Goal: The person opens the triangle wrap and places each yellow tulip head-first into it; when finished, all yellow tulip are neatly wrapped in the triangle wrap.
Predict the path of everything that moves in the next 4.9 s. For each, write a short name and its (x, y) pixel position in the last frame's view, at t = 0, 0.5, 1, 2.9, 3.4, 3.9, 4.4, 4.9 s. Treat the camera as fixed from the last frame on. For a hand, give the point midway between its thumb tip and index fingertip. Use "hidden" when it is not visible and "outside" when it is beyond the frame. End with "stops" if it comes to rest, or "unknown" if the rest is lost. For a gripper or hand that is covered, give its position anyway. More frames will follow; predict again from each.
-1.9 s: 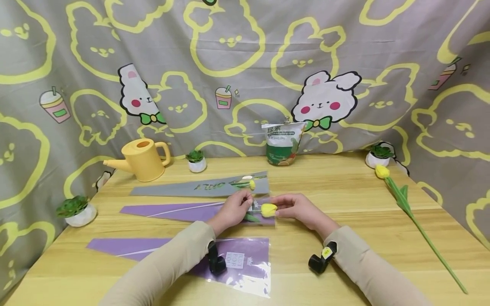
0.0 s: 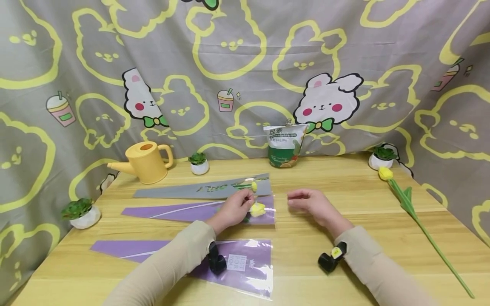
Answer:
yellow tulip: (413, 215) (413, 215) (413, 215) hidden (386, 206) (387, 187) (374, 185) (351, 200)
purple triangular flower wrap: (202, 261) (202, 261) (202, 261) (201, 248) stops
left hand: (253, 203) (256, 200) (258, 226) (255, 255) (254, 251) stops
right hand: (290, 201) (352, 199) (411, 210) unknown

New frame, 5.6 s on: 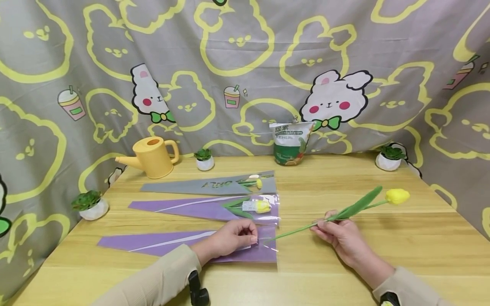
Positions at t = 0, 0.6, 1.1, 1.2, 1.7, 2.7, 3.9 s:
yellow tulip: (337, 218) (321, 225) (307, 228) (304, 227) (305, 234) (301, 237) (298, 247)
right hand: (324, 225) (303, 232) (287, 235) (286, 234) (292, 245) (312, 242) (311, 249)

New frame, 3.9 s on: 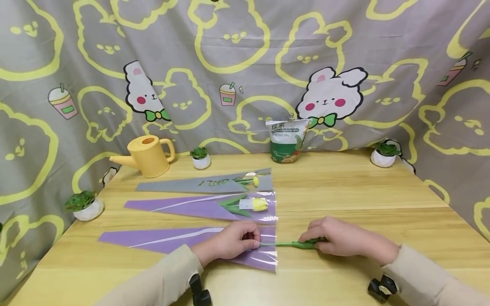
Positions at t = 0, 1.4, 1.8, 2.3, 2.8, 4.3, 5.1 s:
yellow tulip: (295, 245) (268, 241) (276, 245) (277, 245) (276, 244) (267, 247) (270, 246)
right hand: (308, 246) (278, 243) (287, 242) (305, 249) (304, 247) (280, 248) (300, 246)

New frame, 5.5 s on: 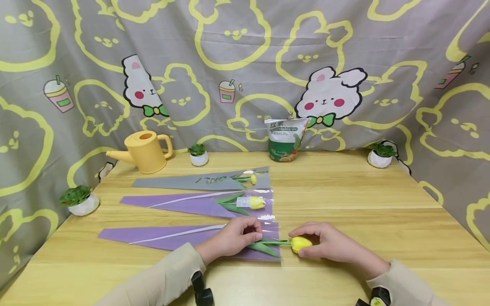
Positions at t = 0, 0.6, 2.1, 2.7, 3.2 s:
yellow tulip: (268, 245) (265, 243) (259, 244) (256, 242) hidden
right hand: (294, 246) (287, 245) (280, 245) (270, 241) unknown

